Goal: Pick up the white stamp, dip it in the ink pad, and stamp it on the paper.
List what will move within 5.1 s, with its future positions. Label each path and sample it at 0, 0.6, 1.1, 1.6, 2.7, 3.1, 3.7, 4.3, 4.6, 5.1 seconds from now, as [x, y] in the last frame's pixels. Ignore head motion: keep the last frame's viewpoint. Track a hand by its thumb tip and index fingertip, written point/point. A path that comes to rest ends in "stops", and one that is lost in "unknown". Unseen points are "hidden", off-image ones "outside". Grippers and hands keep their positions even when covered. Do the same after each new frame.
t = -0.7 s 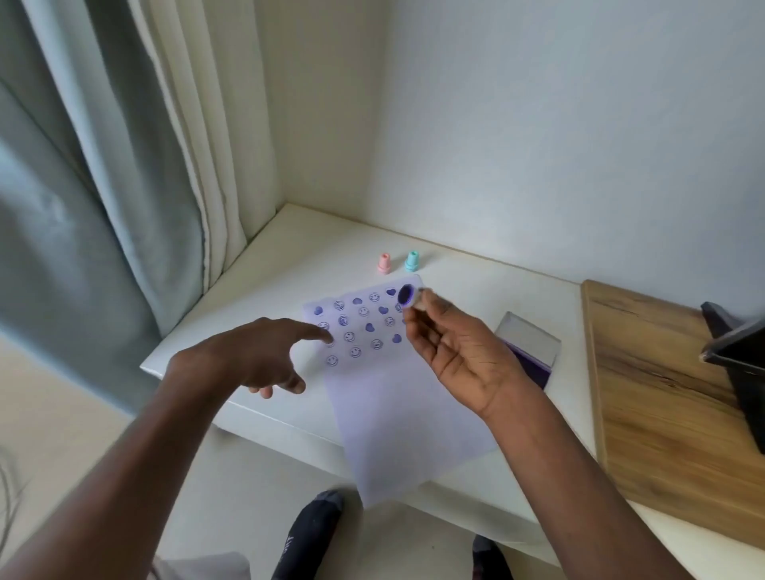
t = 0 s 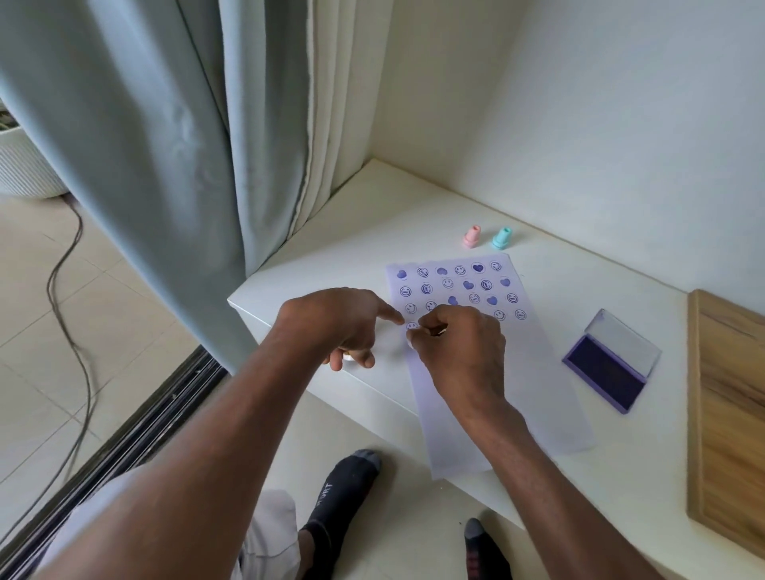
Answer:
white stamp: hidden hidden hidden hidden [636, 300] [617, 299] [580, 302] [556, 284] [536, 256] [523, 247]
left hand: [363, 361]/[402, 316] [359, 356]/[402, 313] [361, 358]/[402, 315] [361, 347]/[404, 315] [592, 296]/[586, 281] [623, 306]/[614, 286] [598, 303]/[586, 290] [513, 364]/[504, 313] [489, 369]/[494, 305] [485, 360]/[492, 307]
right hand: [415, 324]/[421, 329] [415, 329]/[418, 324] [412, 329]/[415, 333] [416, 333]/[420, 343] [641, 303]/[618, 296] [650, 299]/[650, 305] [613, 299]/[607, 303] [576, 281]/[583, 278] [547, 250]/[551, 245] [530, 252]/[539, 233]

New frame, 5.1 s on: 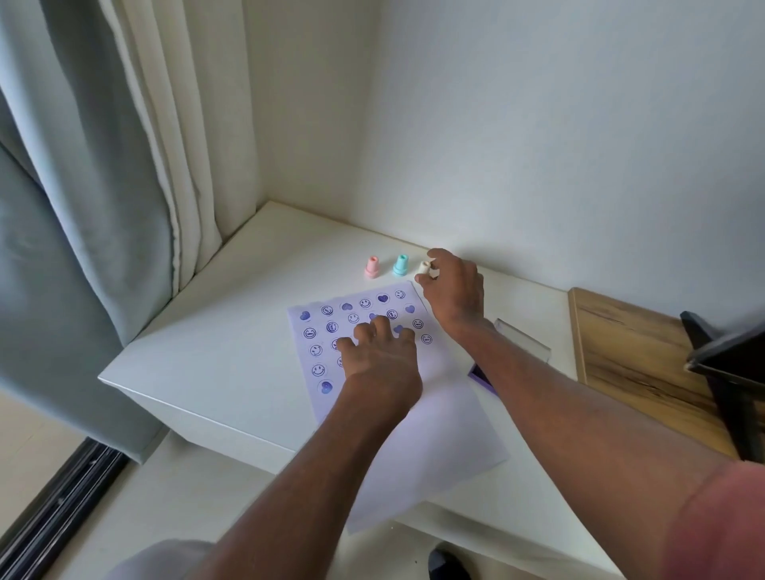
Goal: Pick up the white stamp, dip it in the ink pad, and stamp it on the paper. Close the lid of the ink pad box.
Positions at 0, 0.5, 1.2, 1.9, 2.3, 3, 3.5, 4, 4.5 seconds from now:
purple ink pad box with hinged lid: [514, 350] [514, 350] [546, 369] [535, 380] [519, 382] [515, 378] [514, 374] [516, 374] [522, 373]
left hand: [395, 390]/[397, 335] [487, 393]/[474, 343] [527, 411]/[489, 355] [508, 398]/[476, 351] [481, 388]/[474, 361] [468, 385]/[463, 371] [476, 382]/[469, 357] [465, 376]/[467, 356] [464, 370]/[472, 351]
right hand: [427, 275]/[433, 256] [573, 378]/[569, 365] [546, 368]/[542, 344] [524, 375]/[524, 358] [508, 409]/[515, 365] [504, 399]/[510, 357] [495, 393]/[509, 360] [499, 393]/[509, 363] [501, 392]/[513, 363]

